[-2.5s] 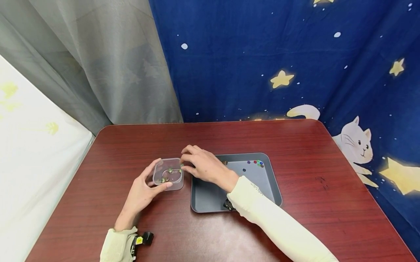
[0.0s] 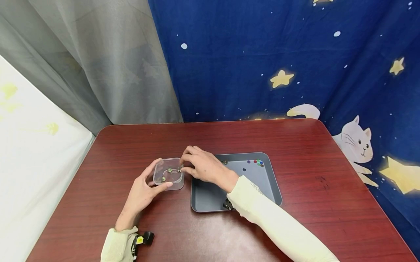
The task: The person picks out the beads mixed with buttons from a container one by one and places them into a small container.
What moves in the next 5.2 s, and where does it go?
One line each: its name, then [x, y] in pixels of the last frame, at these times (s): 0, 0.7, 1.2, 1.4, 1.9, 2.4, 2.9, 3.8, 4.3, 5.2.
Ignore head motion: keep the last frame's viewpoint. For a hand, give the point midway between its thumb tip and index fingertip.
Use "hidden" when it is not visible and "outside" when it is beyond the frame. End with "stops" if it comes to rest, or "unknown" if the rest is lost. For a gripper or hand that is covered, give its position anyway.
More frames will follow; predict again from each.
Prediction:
right hand: [177, 168] [185, 167] [190, 167] [192, 169] [194, 173] [194, 174] [194, 173] [193, 175] [194, 174] [191, 170]

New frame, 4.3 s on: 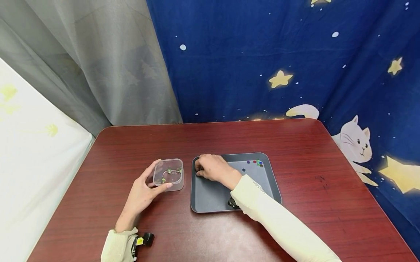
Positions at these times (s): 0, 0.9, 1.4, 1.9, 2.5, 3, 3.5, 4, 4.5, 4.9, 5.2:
blue glass bead: [198, 171] [196, 167] [194, 165] [190, 165] [186, 166] [182, 166] [178, 169] [177, 170] [177, 171] [173, 174] [173, 174]
right hand: [193, 174] [190, 170] [188, 167] [185, 168] [181, 169] [177, 170] [174, 172] stops

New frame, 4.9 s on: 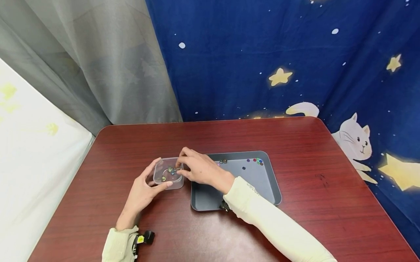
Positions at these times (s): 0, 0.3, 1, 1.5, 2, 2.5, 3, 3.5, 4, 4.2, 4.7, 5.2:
right hand: [173, 172] [174, 171] [182, 167] [195, 165] [205, 168] [214, 169] [220, 167] [222, 167] [220, 167] [221, 167] [226, 168] [229, 167]

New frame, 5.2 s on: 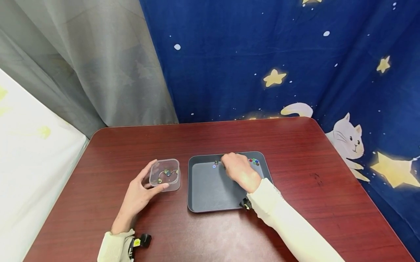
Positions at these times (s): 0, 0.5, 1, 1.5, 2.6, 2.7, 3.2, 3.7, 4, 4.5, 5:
amber glass bead: [223, 164] [222, 166] [221, 166] [219, 164] [213, 159] [212, 158] [209, 157] [204, 156] [200, 157] [195, 158] [189, 161]
right hand: [225, 168] [222, 169] [219, 169] [215, 167] [208, 162] [207, 162] [204, 160] [199, 159] [195, 160] [191, 161] [184, 164]

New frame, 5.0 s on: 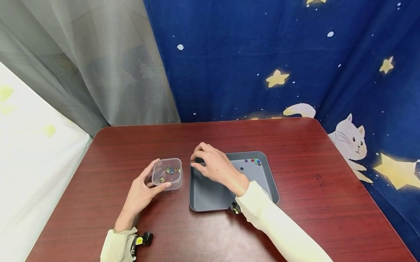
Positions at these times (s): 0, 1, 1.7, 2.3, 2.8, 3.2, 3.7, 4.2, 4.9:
amber glass bead: [192, 162] [183, 169] [179, 173] [176, 173] [177, 173] [176, 174] [167, 180] stops
right hand: [187, 164] [177, 173] [174, 176] [172, 176] [173, 176] [173, 176] [176, 173] [179, 170] [194, 167]

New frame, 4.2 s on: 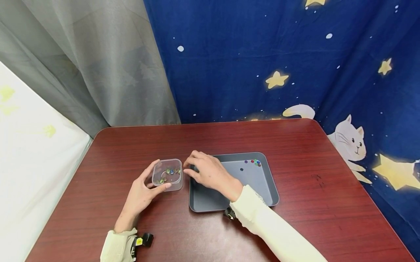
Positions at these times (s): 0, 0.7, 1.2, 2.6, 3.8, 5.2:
dark green glass bead: [218, 163] [218, 163] [218, 163] [218, 163] [220, 165] [221, 171]
right hand: [180, 171] [194, 167] [201, 165] [214, 164] [217, 169] [219, 174]

